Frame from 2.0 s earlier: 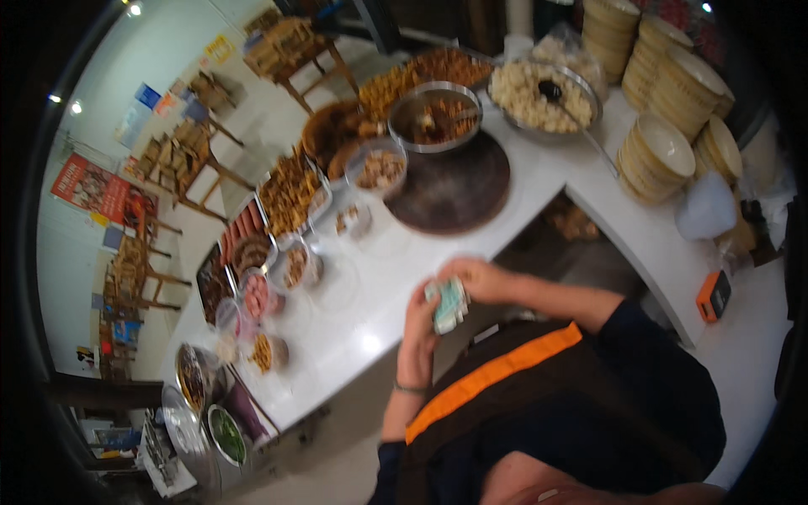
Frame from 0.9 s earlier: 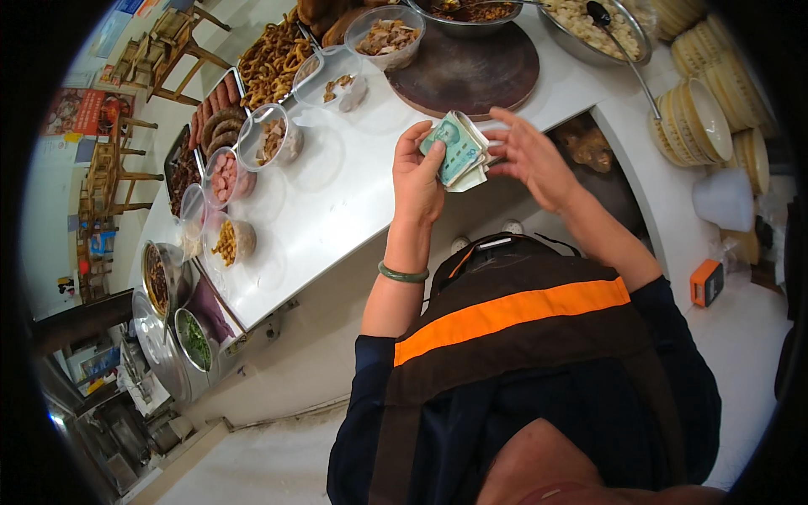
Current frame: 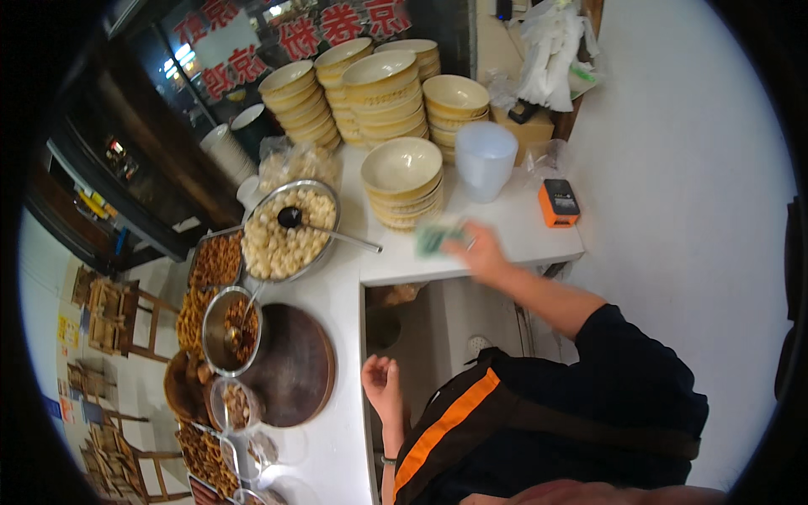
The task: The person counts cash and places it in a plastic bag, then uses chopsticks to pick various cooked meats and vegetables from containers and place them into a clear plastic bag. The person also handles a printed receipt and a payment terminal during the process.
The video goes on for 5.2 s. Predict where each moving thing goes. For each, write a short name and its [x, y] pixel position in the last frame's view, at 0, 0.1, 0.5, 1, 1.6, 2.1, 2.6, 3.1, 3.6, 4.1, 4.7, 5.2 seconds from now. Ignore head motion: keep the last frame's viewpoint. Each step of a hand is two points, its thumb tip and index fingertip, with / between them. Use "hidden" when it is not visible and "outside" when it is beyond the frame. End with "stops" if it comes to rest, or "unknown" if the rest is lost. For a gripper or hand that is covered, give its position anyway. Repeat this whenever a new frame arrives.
stack of banknotes: [441, 237] [515, 140] [563, 100] [456, 191] [393, 275] [394, 283] [418, 251] [457, 244] [478, 203] [585, 58] [596, 63] [586, 20]
left hand: [394, 366]/[377, 357] [402, 354]/[389, 346] [436, 227]/[431, 221] [411, 196]/[448, 183] [348, 291]/[395, 255] [375, 285]/[391, 265] [422, 261]/[413, 251] [426, 247]/[435, 236] [465, 217]/[442, 188] [475, 217]/[449, 186] [452, 252]/[432, 235] [485, 198]/[495, 190]
right hand: [446, 247]/[445, 235] [516, 152]/[520, 142] [565, 107]/[566, 99] [481, 213]/[443, 160] [397, 247]/[375, 230] [388, 280]/[376, 268] [418, 243]/[413, 234] [461, 238]/[453, 239] [479, 213]/[473, 207] [592, 58]/[595, 52] [605, 64]/[606, 59] [597, 26]/[595, 17]

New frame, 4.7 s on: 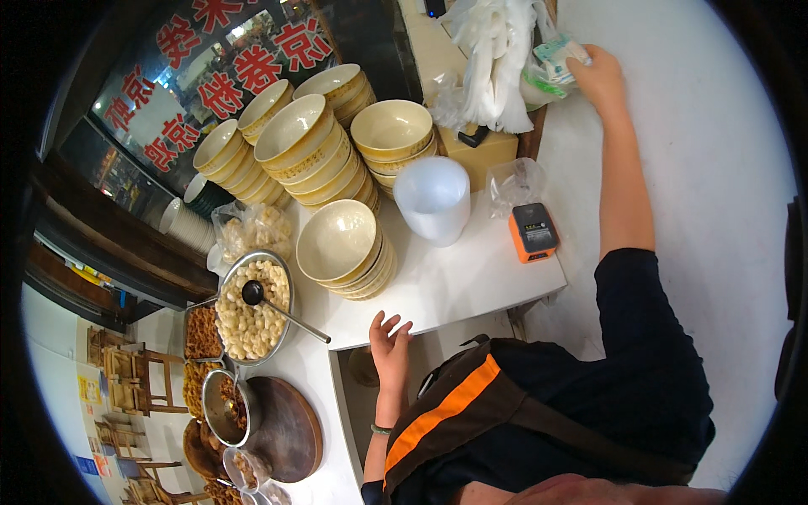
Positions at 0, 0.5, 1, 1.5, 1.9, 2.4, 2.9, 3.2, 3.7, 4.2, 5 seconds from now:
stack of banknotes: [559, 58] outside [522, 2] [528, 15] [540, 41] [523, 57] [529, 54] [531, 53] [534, 45] [534, 45] hidden
bunch of white plastic bags: [495, 66] [495, 66] [481, 30] [467, 27] [488, 33] [485, 31] [490, 39] [478, 36] [480, 34] [475, 32] [483, 115]
clear plastic bag with green print: [545, 83] [545, 83] [545, 83] [522, 76] [541, 85] [531, 90] [542, 98] [528, 79] [528, 82] [523, 84] [536, 98]
left hand: [404, 329]/[382, 312] [422, 286]/[433, 275] [514, 63]/[524, 59] [478, 64]/[478, 66] [506, 79]/[507, 81] [495, 90]/[505, 84] [510, 114]/[525, 109] [495, 104]/[516, 94] [500, 95]/[517, 84] [492, 96]/[511, 69] [467, 194]/[482, 175]
right hand: [572, 58]/[574, 49] [553, 5]/outside [538, 9]/[535, 3] [545, 18]/[543, 16] [554, 46]/[548, 38] [529, 70]/[532, 62] [537, 68]/[540, 57] [535, 92]/[527, 54] [541, 104]/[549, 76] [549, 117]/[559, 111] [561, 162]/[562, 153]

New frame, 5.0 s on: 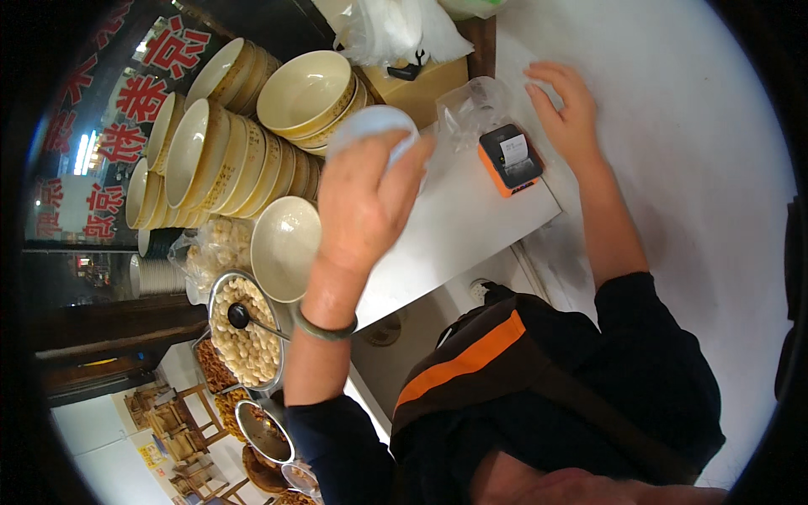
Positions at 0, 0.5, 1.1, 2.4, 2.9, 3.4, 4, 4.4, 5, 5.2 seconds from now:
printed paper receipt: [514, 150] [514, 150] [514, 150] [513, 134] [523, 150] [518, 179] [529, 169] [530, 167] [480, 219] [441, 240]
left hand: [412, 170]/[424, 143] [412, 394]/[409, 397] [429, 418]/[428, 419] [439, 388]/[435, 382] [440, 392]/[434, 385] [438, 397]/[435, 390] [448, 317]/[448, 305] [505, 219]/[510, 192] [511, 214]/[515, 195] [483, 264]/[480, 249]
right hand: [533, 84]/[533, 72] [462, 345]/[464, 341] [457, 357]/[453, 352] [514, 127]/[514, 110] [532, 144]/[529, 138] [530, 176]/[529, 169] [540, 167]/[541, 159] [542, 173]/[544, 165] [503, 211]/[500, 205] [465, 222]/[465, 219]

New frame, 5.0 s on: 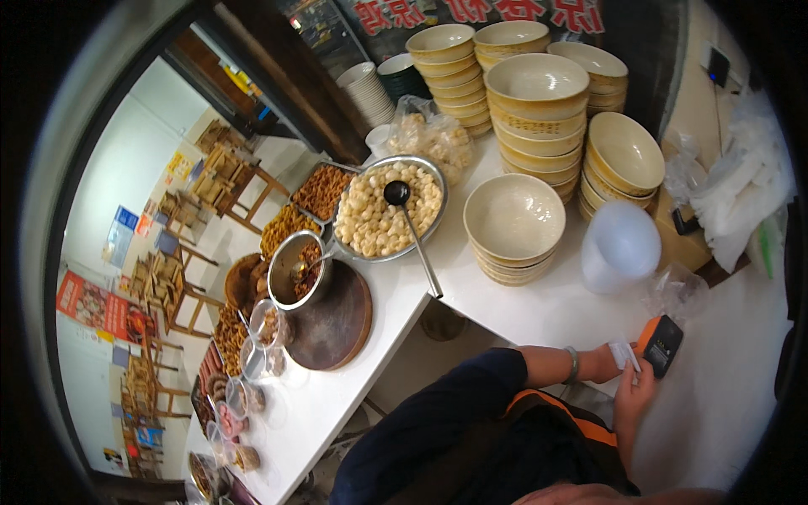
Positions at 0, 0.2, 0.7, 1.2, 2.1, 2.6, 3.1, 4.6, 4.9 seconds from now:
printed paper receipt: [624, 355] [598, 339] [342, 398] [277, 452] [289, 467] [290, 453] [283, 448] [266, 429] [265, 425]
left hand: [619, 373]/[634, 367] [570, 378]/[579, 368] [355, 405]/[360, 392] [311, 452]/[313, 445] [313, 461]/[317, 457] [286, 456]/[301, 435] [282, 441]/[288, 423] [267, 425]/[273, 407] [265, 421]/[271, 403]
right hand: [629, 366]/[631, 362] [611, 345]/[612, 343] [361, 379]/[359, 374] [271, 428]/[275, 428] [301, 454]/[295, 448] [303, 440]/[299, 434] [302, 441]/[301, 434] [306, 424]/[310, 422] [331, 422]/[335, 423]

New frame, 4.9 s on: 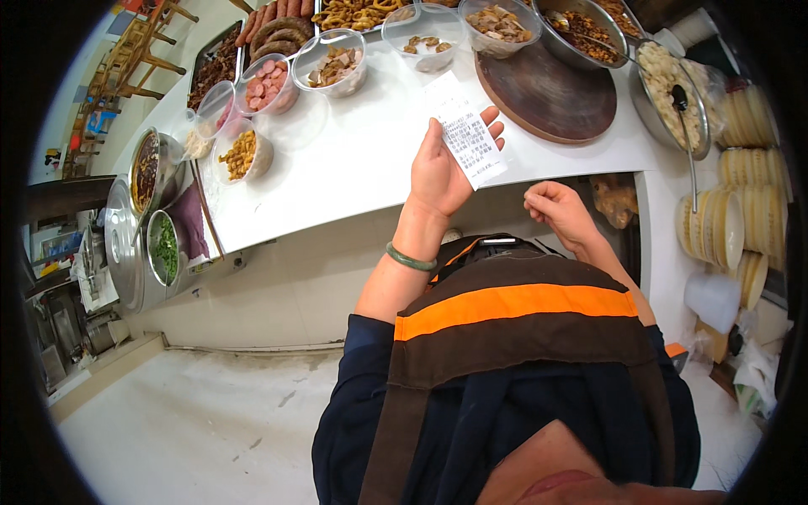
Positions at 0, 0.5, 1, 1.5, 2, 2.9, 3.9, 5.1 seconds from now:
printed paper receipt: [463, 131] [472, 132] [473, 134] [477, 129] [473, 128] [509, 157] [611, 179] [527, 207]
empty clear plastic bowl: [713, 298] [713, 298] [713, 298] [713, 298] [713, 298] [713, 298] [709, 298] [618, 174]
left hand: [429, 119]/[473, 105] [434, 117]/[483, 104] [436, 118]/[486, 106] [438, 110]/[490, 101] [438, 110]/[490, 103] [486, 135]/[516, 136] [591, 147]/[626, 163] [492, 195]/[532, 180]
right hand: [528, 195]/[527, 200] [541, 221]/[531, 222] [542, 226]/[534, 228] [542, 229]/[540, 232] [543, 227]/[541, 230] [671, 228]/[677, 219] [719, 305]/[718, 307] [633, 225]/[639, 226]

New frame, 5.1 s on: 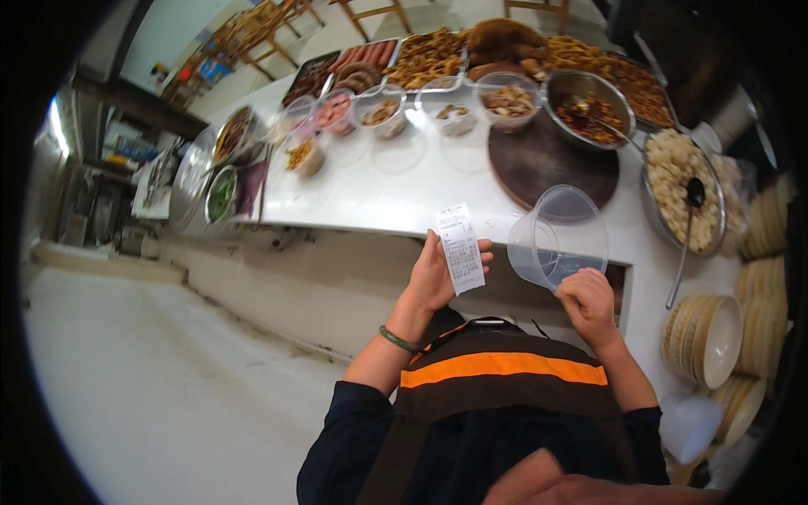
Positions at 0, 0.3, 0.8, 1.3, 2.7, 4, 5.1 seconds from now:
printed paper receipt: [461, 247] [385, 267] [292, 290] [272, 270] [193, 280] [212, 222] [222, 214]
empty clear plastic bowl: [559, 239] [485, 209] [410, 204] [286, 232] [198, 270] [237, 206] [296, 197]
left hand: [430, 228]/[474, 228] [355, 257]/[392, 246] [278, 286]/[290, 269] [258, 266]/[278, 252] [185, 281]/[194, 276] [209, 226]/[223, 215] [217, 213]/[227, 203]
right hand: [562, 290]/[567, 291] [487, 255]/[490, 253] [407, 231]/[407, 230] [286, 252]/[283, 252] [223, 238]/[212, 236] [239, 193]/[244, 192] [291, 197]/[297, 205]

